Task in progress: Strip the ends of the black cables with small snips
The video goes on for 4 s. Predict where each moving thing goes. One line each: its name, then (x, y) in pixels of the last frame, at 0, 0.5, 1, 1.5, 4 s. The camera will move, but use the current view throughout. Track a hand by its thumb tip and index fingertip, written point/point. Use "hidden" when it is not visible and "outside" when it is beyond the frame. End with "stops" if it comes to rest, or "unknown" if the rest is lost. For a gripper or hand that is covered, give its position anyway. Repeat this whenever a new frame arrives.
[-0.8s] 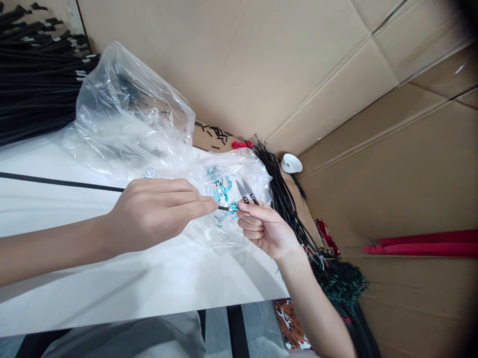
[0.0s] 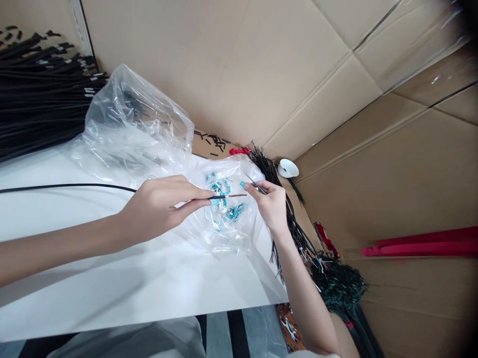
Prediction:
black cable: (112, 186) (116, 186) (115, 186) (118, 185) (215, 182)
left hand: (207, 202)/(215, 197) (208, 204)/(214, 202) (207, 203)/(216, 200) (207, 202)/(217, 197) (232, 177)/(234, 167)
right hand: (245, 184)/(248, 193) (243, 189)/(243, 188) (245, 188)/(244, 190) (240, 193)/(236, 202) (249, 183)/(247, 193)

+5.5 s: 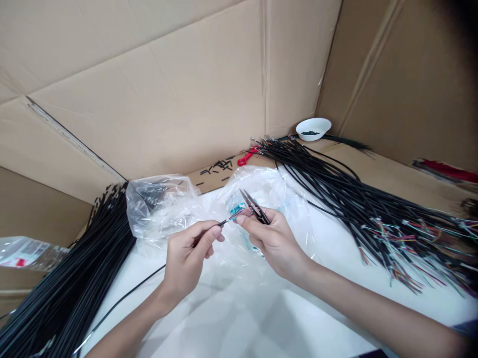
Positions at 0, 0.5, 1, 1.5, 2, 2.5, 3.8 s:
black cable: (153, 274) (200, 249) (183, 282) (135, 307) (130, 313) (175, 308) (166, 304)
small black snips: (256, 209) (255, 218) (251, 216) (252, 213) (254, 211) (252, 216) (238, 220)
left hand: (217, 227)/(222, 235) (222, 226)/(220, 243) (219, 230)/(220, 239) (223, 225)/(228, 238) (227, 234)/(227, 233) (224, 228)/(226, 247) (207, 219)/(212, 229)
right hand: (235, 217)/(240, 224) (232, 222)/(239, 228) (229, 219)/(236, 225) (231, 217)/(239, 223) (236, 217)/(254, 228) (235, 223)/(244, 230) (235, 217)/(243, 236)

